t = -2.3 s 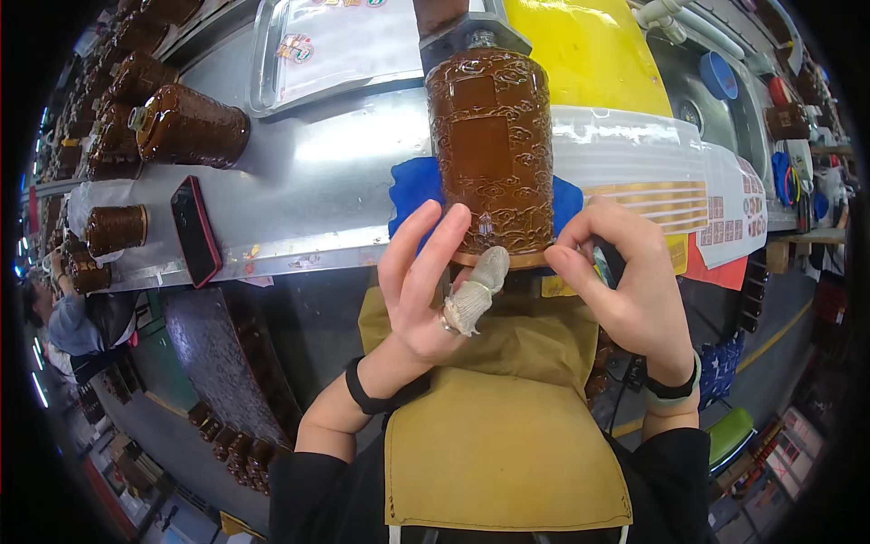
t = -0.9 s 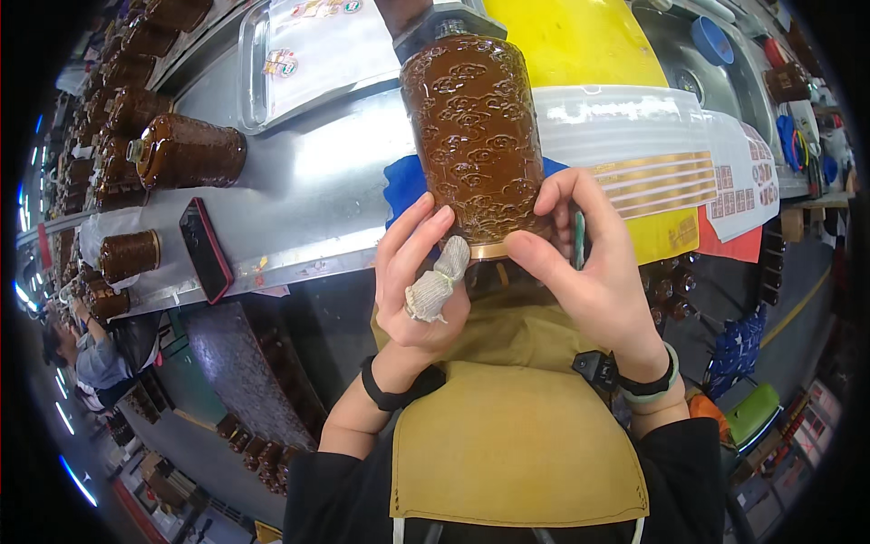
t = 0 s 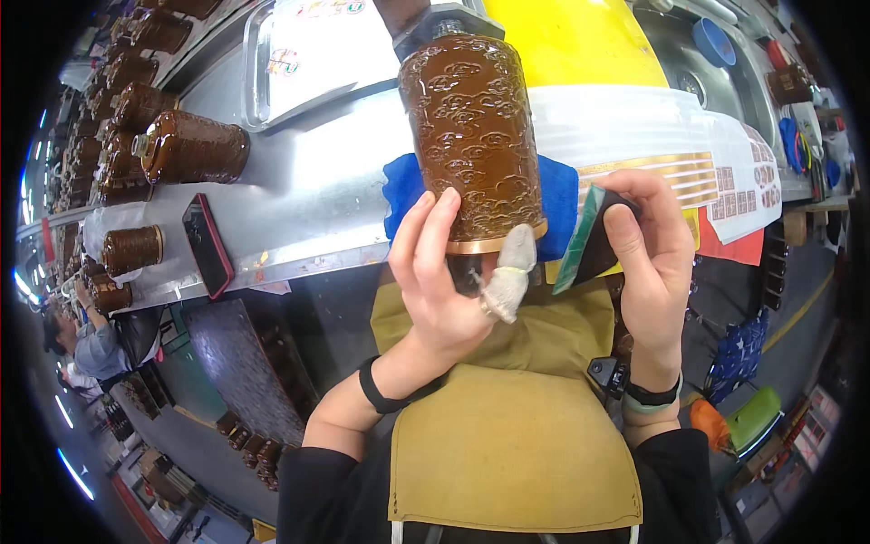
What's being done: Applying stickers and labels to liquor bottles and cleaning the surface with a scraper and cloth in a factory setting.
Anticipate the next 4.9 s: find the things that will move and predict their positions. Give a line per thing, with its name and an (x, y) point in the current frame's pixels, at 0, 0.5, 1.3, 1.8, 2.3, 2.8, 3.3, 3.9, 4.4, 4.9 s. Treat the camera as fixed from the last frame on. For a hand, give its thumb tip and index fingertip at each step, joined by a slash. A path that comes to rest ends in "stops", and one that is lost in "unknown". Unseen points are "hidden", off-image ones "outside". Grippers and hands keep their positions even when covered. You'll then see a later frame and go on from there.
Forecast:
black scraper with green edge: (593, 239) (533, 275) (567, 261) (558, 272) (549, 281) (554, 271) (551, 276) (703, 125) (734, 122) (639, 145)
square gold character sticker: hidden hidden hidden hidden hidden hidden hidden hidden (717, 131) (553, 137)
left hand: (504, 239)/(455, 199) (460, 224)/(453, 188) (487, 235)/(483, 221) (486, 239)/(456, 219) (483, 231)/(486, 221) (457, 234)/(444, 207) (483, 222)/(422, 172) (451, 217)/(442, 154) (459, 217)/(437, 151) (489, 223)/(413, 135)
right hand: (609, 204)/(603, 181) (537, 231)/(544, 222) (568, 225)/(572, 220) (554, 226)/(557, 226) (547, 227)/(553, 225) (552, 224)/(555, 222) (560, 218)/(561, 216) (679, 121)/(695, 122) (714, 132)/(718, 118) (598, 124)/(602, 105)

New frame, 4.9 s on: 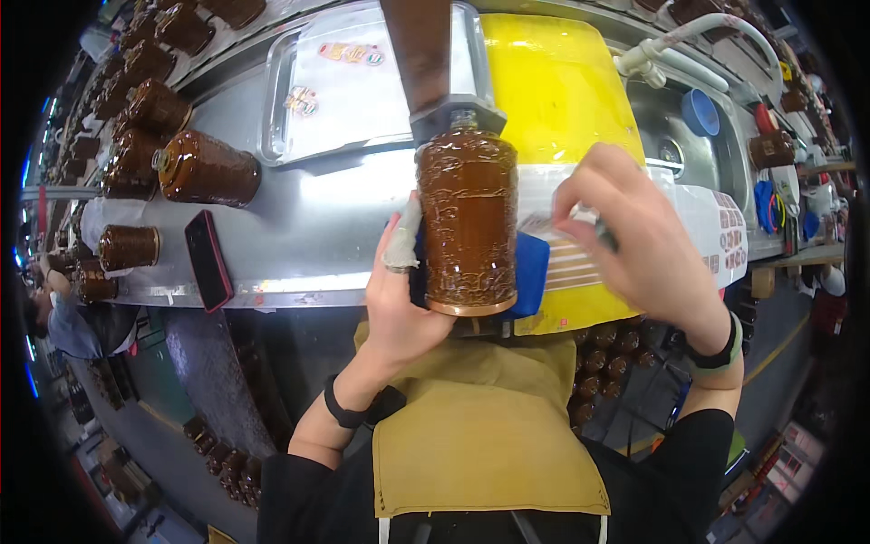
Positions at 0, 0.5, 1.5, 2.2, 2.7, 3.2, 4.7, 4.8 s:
black scraper with green edge: (605, 235) (556, 203) (557, 227) (557, 227) (558, 226) (564, 186) hidden (442, 168)
square gold character sticker: (536, 222) (471, 213) (471, 217) (469, 216) (468, 219) (465, 220) stops
left hand: (473, 280)/(419, 200) (475, 226)/(434, 161) unknown
right hand: (574, 214)/(579, 200) (509, 201)/(519, 172) (497, 221)/(521, 199) (497, 220)/(521, 198) (497, 220)/(522, 197) (566, 195)/(562, 149) (454, 269)/(445, 245) (456, 184)/(453, 160)

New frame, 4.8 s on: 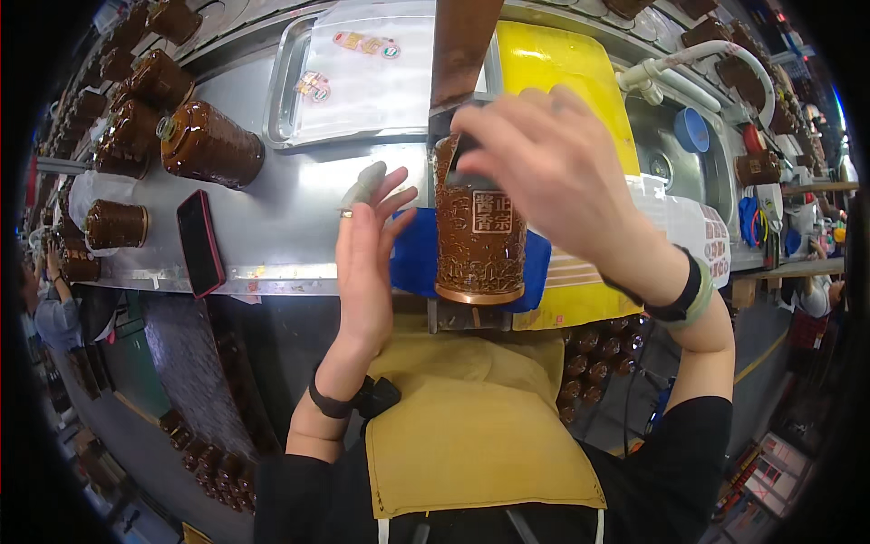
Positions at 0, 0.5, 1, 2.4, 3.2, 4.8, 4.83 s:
black scraper with green edge: (466, 160) (524, 127) (590, 252) (499, 258) (545, 222) (539, 76) (535, 76)
left hand: (350, 202)/(381, 165) (393, 235)/(405, 187) (487, 309)/(477, 267) (456, 276)/(429, 228) (448, 282)/(423, 231) (509, 254)/(492, 171) (505, 248)/(487, 168)
right hand: (478, 177)/(479, 153) (521, 153)/(525, 132) (595, 238)/(601, 218) (517, 252)/(512, 228) (558, 225)/(558, 201) (551, 78)/(542, 45) (550, 77)/(540, 44)

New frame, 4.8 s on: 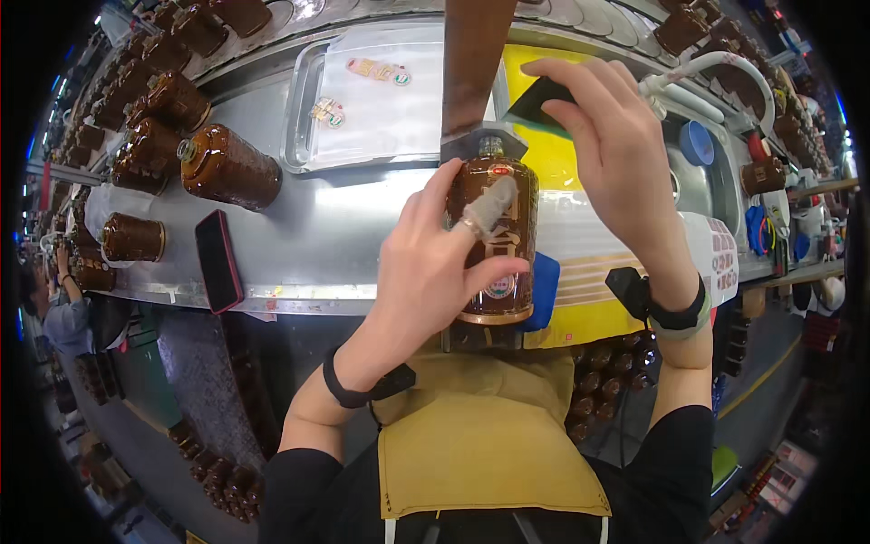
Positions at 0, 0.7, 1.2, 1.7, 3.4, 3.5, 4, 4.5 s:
black scraper with green edge: (538, 105) (502, 130) (631, 216) (539, 330) (599, 308) (598, 308) (568, 327) (528, 336)
left hand: (515, 270)/(496, 193) (397, 230)/(436, 193) (427, 214)/(457, 199) (395, 322)/(450, 210) (475, 205)/(463, 196) (485, 206)/(469, 197) (505, 204)/(491, 195) (486, 224)/(466, 201)
right hand: (552, 105)/(541, 74) (523, 140)/(511, 119) (639, 210)/(661, 181) (542, 310)/(550, 299) (617, 294)/(605, 280) (615, 295)/(602, 282) (577, 303)/(579, 293) (535, 310)/(540, 304)

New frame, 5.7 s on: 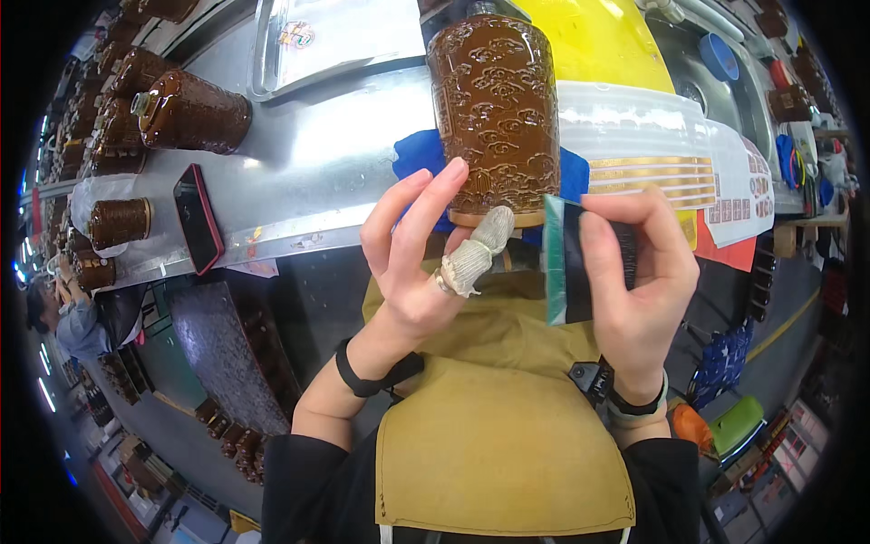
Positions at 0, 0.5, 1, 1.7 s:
black scraper with green edge: (579, 260) (573, 262) (559, 262) (602, 251)
left hand: (471, 217)/(480, 199) (462, 226)/(496, 211) (463, 225)/(496, 217) (497, 234)/(421, 142)
right hand: (586, 219)/(591, 208) (578, 222)/(584, 213) (563, 223)/(571, 215) (618, 215)/(615, 201)

